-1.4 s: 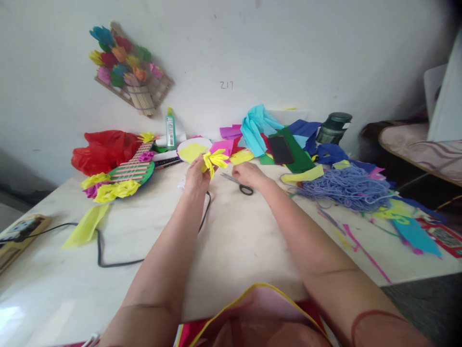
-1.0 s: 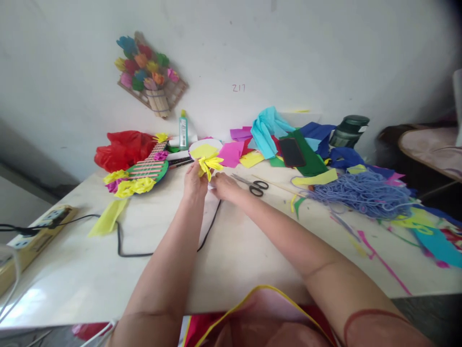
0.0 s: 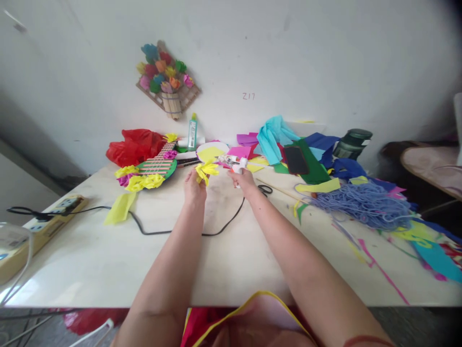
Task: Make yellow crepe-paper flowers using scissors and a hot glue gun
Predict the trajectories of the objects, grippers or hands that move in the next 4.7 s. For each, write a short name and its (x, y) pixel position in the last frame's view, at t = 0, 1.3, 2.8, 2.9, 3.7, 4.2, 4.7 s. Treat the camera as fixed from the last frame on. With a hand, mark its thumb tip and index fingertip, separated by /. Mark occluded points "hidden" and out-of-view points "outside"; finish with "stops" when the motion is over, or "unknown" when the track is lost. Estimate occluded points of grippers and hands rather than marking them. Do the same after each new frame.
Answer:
yellow crepe-paper flower: (206, 171) (218, 180) (217, 180) (216, 179) (206, 172) (215, 175) (216, 177)
white hot glue gun: (235, 164) (238, 174) (237, 175) (237, 174) (220, 188) (226, 190) (226, 190)
thin wooden stick: (283, 193) (283, 193) (283, 193) (283, 193) (283, 193) (283, 193) (271, 185)
left hand: (197, 164)/(196, 168) (212, 169)/(211, 173) (210, 169)/(210, 173) (208, 169)/(208, 172) (196, 164)/(196, 167) (206, 167)/(206, 170) (209, 168)/(208, 171)
right hand: (226, 172)/(230, 173) (231, 183)/(239, 188) (229, 183)/(242, 188) (231, 183)/(242, 187) (226, 192)/(222, 182) (265, 180)/(262, 176) (273, 185)/(269, 184)

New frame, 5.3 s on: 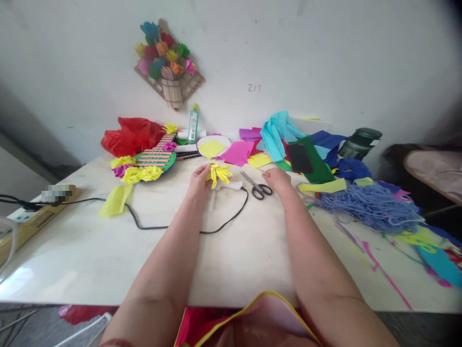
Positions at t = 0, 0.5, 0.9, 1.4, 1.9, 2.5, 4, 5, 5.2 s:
thin wooden stick: (264, 173) (254, 177) (251, 180) (258, 176) (251, 171) stops
right hand: (263, 175)/(263, 178) (241, 173)/(239, 173) (241, 174)/(240, 174) (250, 166)/(249, 168) (241, 169)/(239, 168) (235, 170)/(234, 171) stops

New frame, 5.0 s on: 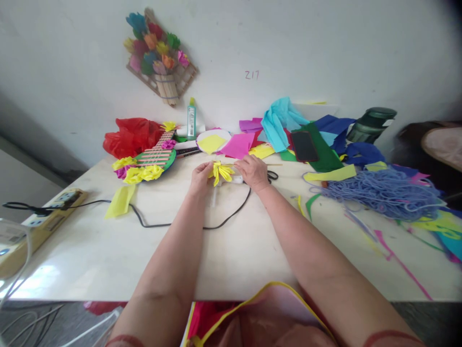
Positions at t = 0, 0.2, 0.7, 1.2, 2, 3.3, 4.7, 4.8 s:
left hand: (216, 163)/(215, 164) (215, 162)/(216, 163) (222, 170)/(219, 162) (222, 169)/(218, 162) (220, 168)/(217, 161) (222, 170)/(218, 162) (220, 166)/(214, 161) (219, 166)/(214, 161)

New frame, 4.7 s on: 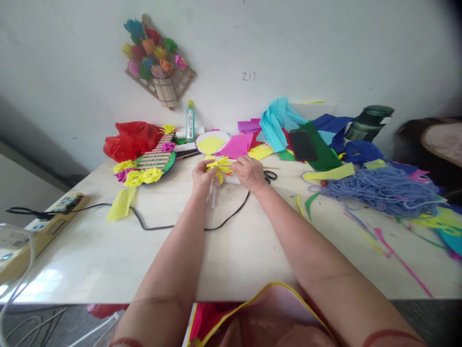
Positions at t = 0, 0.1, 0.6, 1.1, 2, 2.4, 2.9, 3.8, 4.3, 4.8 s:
yellow crepe-paper flower: (220, 167) (220, 167) (214, 164) (215, 165) (217, 164) (224, 165) (227, 173) (230, 176) stops
thin wooden stick: (250, 165) (250, 165) (251, 161) (276, 166) (287, 178) stops
left hand: (218, 167)/(213, 162) (218, 167)/(213, 162) (213, 164)/(206, 159) (213, 164)/(208, 161) (214, 166)/(208, 158) (222, 167)/(216, 158) (218, 162)/(215, 157) (225, 166)/(224, 168) (226, 171)/(224, 164) (224, 171)/(222, 163)
right hand: (230, 165)/(233, 169) (230, 165)/(233, 168) (238, 160)/(236, 161) (268, 161)/(263, 160) (237, 161)/(236, 164) (229, 160)/(231, 165) (235, 162)/(234, 165) (234, 166)/(233, 168) stops

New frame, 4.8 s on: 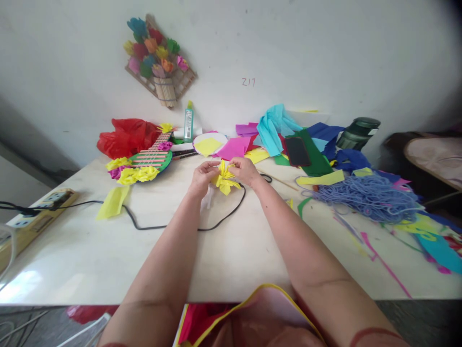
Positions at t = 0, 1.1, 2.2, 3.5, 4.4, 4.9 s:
right hand: (230, 168)/(228, 171) (228, 166)/(220, 163) (227, 165)/(225, 168) (225, 166)/(223, 170) (228, 165)/(226, 167) (228, 166)/(227, 168)

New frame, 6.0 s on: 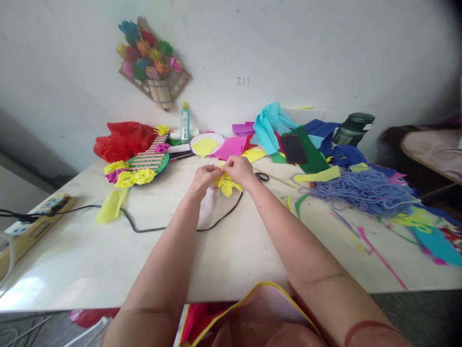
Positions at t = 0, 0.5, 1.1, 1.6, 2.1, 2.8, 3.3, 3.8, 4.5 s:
thin wooden stick: (279, 180) (279, 180) (279, 180) (279, 180) (279, 180) (279, 180) (279, 174) (265, 153) (245, 163)
right hand: (225, 166)/(225, 170) (224, 165)/(225, 168) (221, 165)/(225, 168) (248, 156)/(244, 156) (264, 172)/(267, 168) (264, 175)/(265, 172) (266, 171)/(265, 171) (259, 151)/(259, 156) (229, 162)/(227, 163)

